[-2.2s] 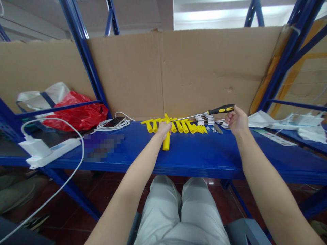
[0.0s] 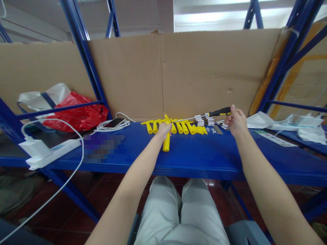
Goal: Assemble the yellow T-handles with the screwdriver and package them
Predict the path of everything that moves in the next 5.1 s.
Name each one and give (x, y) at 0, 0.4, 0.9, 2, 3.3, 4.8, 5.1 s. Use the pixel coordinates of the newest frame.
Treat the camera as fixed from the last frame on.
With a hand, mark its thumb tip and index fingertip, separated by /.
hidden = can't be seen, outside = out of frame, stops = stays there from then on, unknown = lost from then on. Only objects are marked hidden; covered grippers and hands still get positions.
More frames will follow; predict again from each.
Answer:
black and yellow screwdriver: (211, 114) (211, 115) (211, 117) (210, 114) (211, 116) (193, 134) (195, 136)
right hand: (231, 103)/(235, 113) (231, 103)/(233, 113) (228, 105)/(229, 113) (229, 106)/(229, 110) (229, 103)/(229, 113) (202, 138)/(204, 132) (205, 141)/(205, 135)

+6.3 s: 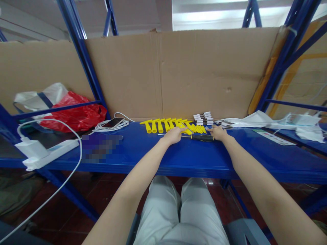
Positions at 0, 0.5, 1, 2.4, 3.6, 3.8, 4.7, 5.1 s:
yellow plastic T-handle: (183, 129) (183, 128) (182, 127) (182, 126) (182, 125) (182, 125) (174, 130) (176, 131)
left hand: (180, 135)/(187, 130) (178, 132)/(183, 125) (177, 132)/(183, 125) (179, 132)/(185, 126) (179, 133)/(186, 122) (178, 132)/(187, 123) (178, 130)/(177, 113) (180, 132)/(179, 114)
right hand: (210, 132)/(205, 130) (210, 132)/(208, 134) (204, 127)/(204, 129) (188, 129)/(187, 131) (188, 123)/(189, 127) (189, 121)/(192, 127) (213, 130)/(212, 130) (213, 132)/(212, 131)

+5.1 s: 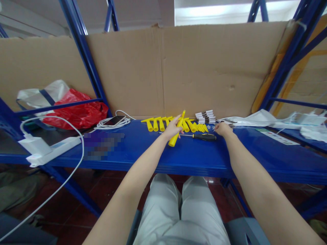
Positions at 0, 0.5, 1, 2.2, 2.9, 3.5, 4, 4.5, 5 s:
left hand: (182, 130)/(181, 112) (183, 130)/(182, 113) (184, 130)/(182, 114) (188, 135)/(188, 120) (187, 135)/(189, 120) (188, 134)/(189, 117) (188, 134)/(190, 116) (189, 133)/(191, 115) (188, 130)/(189, 114)
right hand: (216, 130)/(213, 130) (215, 131)/(213, 130) (214, 131)/(213, 131) (193, 122)/(193, 123) (191, 124)/(192, 124) (190, 120)/(193, 122) (189, 119)/(195, 119) (190, 118)/(191, 119) (191, 114)/(190, 117)

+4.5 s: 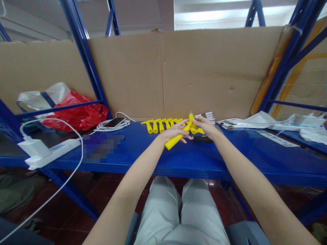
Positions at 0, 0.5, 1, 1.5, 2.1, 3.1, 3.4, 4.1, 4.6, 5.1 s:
black and yellow screwdriver: (196, 138) (196, 138) (196, 138) (195, 137) (195, 123) (213, 121) (220, 121) (229, 117) stops
left hand: (189, 135)/(191, 117) (188, 132)/(188, 116) (184, 128)/(178, 114) (182, 129)/(176, 116) (182, 128)/(175, 115) (182, 128)/(176, 116) (182, 129)/(177, 117) (184, 130)/(178, 118) stops
right hand: (190, 120)/(191, 121) (191, 116)/(190, 119) (195, 140)/(202, 140) (201, 142)/(207, 139) (199, 121)/(204, 119) (221, 105)/(226, 111) (234, 109)/(236, 114) (248, 110)/(249, 114) stops

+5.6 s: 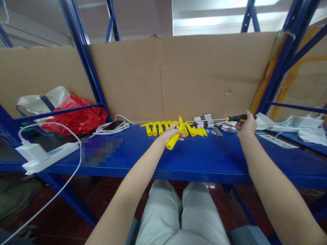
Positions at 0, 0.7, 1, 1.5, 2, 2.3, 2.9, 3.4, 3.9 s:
black and yellow screwdriver: (228, 119) (228, 119) (228, 119) (225, 119) (224, 118) (224, 118) (220, 116) stops

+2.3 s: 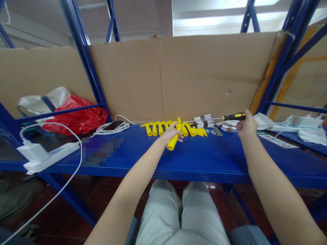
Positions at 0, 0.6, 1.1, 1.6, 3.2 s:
right hand: (245, 110)/(248, 117) (245, 107)/(239, 112) (241, 110)/(241, 114) (244, 108)/(238, 114) unknown

